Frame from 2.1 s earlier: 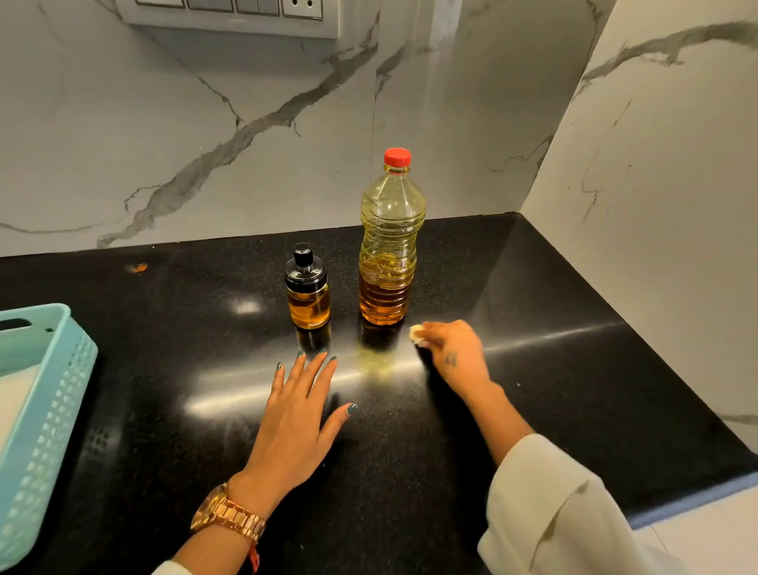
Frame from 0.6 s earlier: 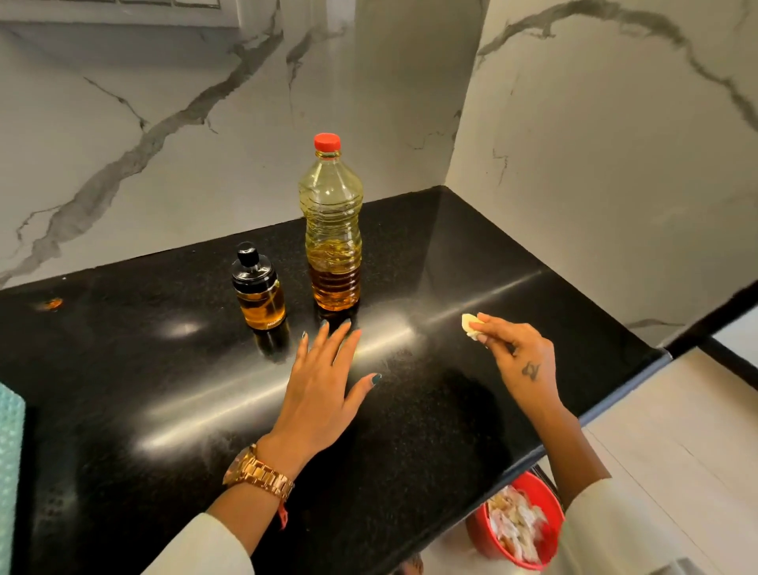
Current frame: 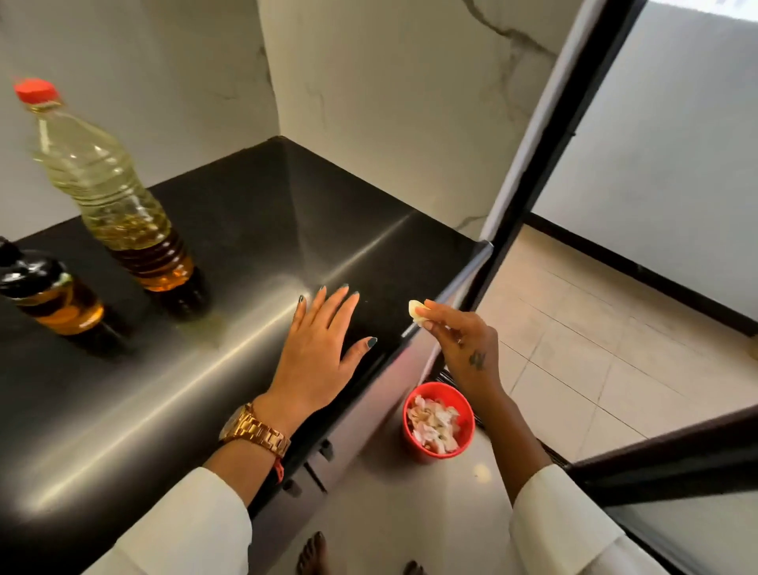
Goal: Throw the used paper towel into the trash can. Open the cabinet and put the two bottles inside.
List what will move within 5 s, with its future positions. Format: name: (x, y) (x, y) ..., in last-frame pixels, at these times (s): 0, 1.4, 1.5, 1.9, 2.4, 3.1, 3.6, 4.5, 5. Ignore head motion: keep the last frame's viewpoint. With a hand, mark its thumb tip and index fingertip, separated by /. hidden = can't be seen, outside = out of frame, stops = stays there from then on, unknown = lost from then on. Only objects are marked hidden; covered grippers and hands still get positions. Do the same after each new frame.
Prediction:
left hand: (371, 334)/(355, 290) (471, 383)/(461, 354) (483, 377)/(471, 345) (509, 319)/(486, 273) (361, 220)/(304, 144) outside unknown
right hand: (424, 323)/(421, 304) (493, 384)/(495, 381) (506, 374)/(507, 371) (544, 316)/(534, 307) (420, 215)/(411, 204) outside unknown

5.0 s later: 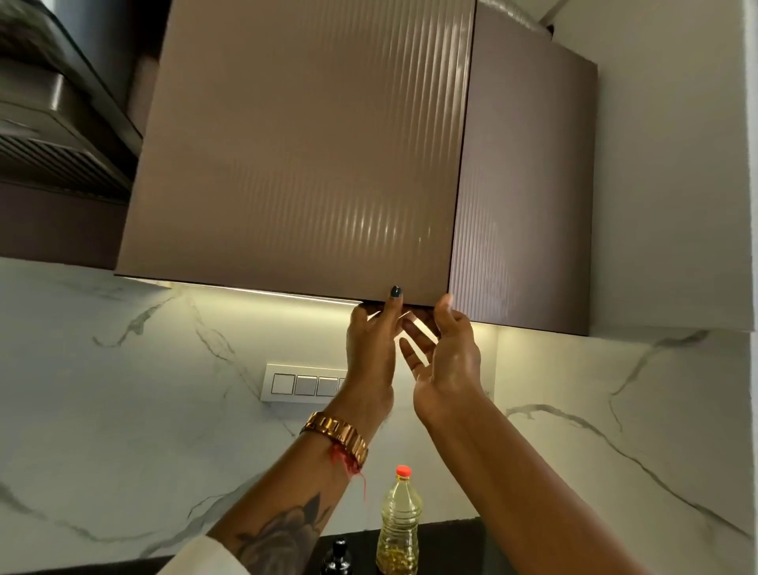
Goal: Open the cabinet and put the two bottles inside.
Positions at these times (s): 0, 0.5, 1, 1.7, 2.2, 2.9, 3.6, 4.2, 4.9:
small oil bottle with black cap: (338, 562) (338, 562) (338, 562) (338, 562) (338, 562) (338, 562) (338, 562) (338, 562) outside
brown ribbed cabinet door: (302, 142) (280, 91) (199, 13) (116, 39) (122, 152) stops
left hand: (396, 293)/(391, 297) (351, 281)/(372, 283) (131, 241)/(200, 250) outside outside (336, 540)/(325, 495) (361, 569)/(344, 542) (355, 568)/(326, 551) outside/(312, 565)
right hand: (442, 295)/(424, 305) (407, 280)/(394, 292) (171, 224)/(155, 240) unknown

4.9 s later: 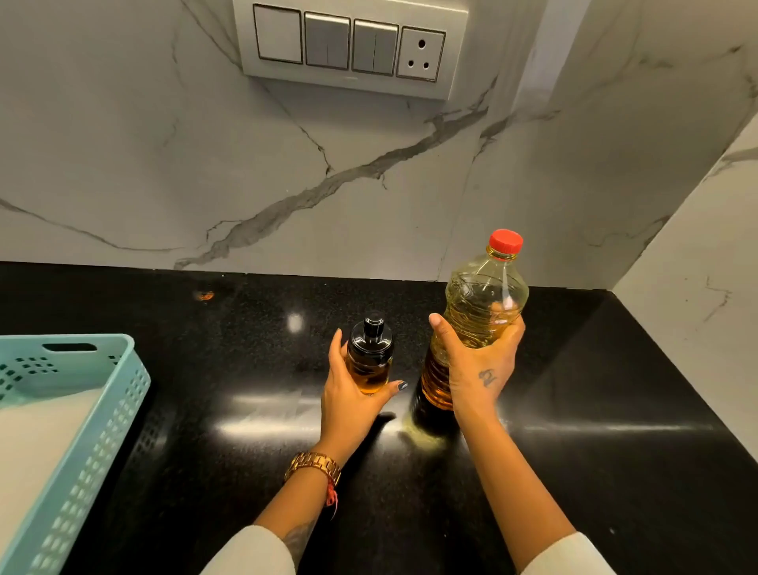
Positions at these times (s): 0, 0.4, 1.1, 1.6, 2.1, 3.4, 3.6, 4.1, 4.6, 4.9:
small oil bottle with black cap: (370, 358) (370, 356) (378, 323) (368, 235) hidden hidden hidden hidden hidden hidden
large oil bottle with red cap: (471, 326) (471, 323) (487, 258) (546, 118) hidden hidden hidden hidden hidden hidden
left hand: (405, 385)/(342, 326) (393, 383)/(364, 349) (403, 362)/(373, 321) (418, 310)/(356, 233) unknown
right hand: (434, 314)/(497, 297) (437, 308)/(485, 301) (453, 242)/(512, 222) (516, 9)/outside unknown

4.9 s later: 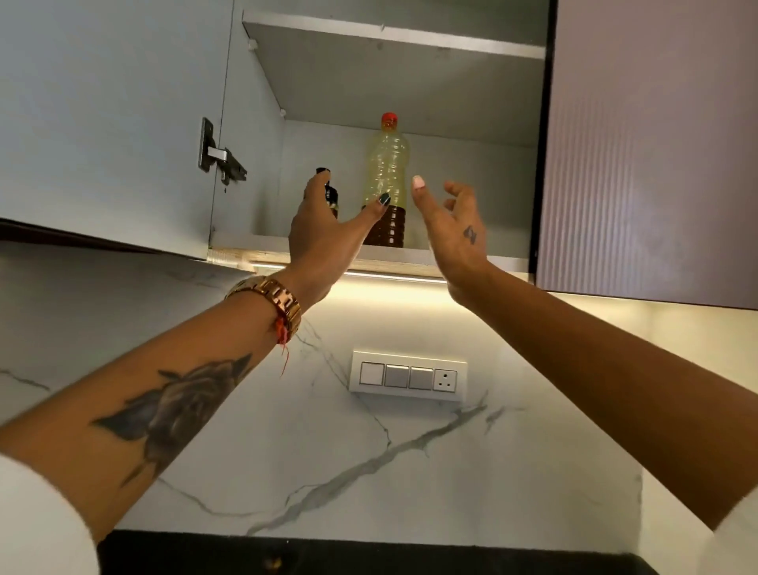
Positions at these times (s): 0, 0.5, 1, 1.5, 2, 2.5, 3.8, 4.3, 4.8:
brown ribbed cabinet door: (109, 121) (109, 121) (109, 121) (109, 121) outside outside (374, 134) (356, 149) (329, 131)
left hand: (380, 195)/(328, 165) (432, 173)/(336, 114) unknown
right hand: (418, 178)/(445, 179) (522, 114)/(547, 109) unknown

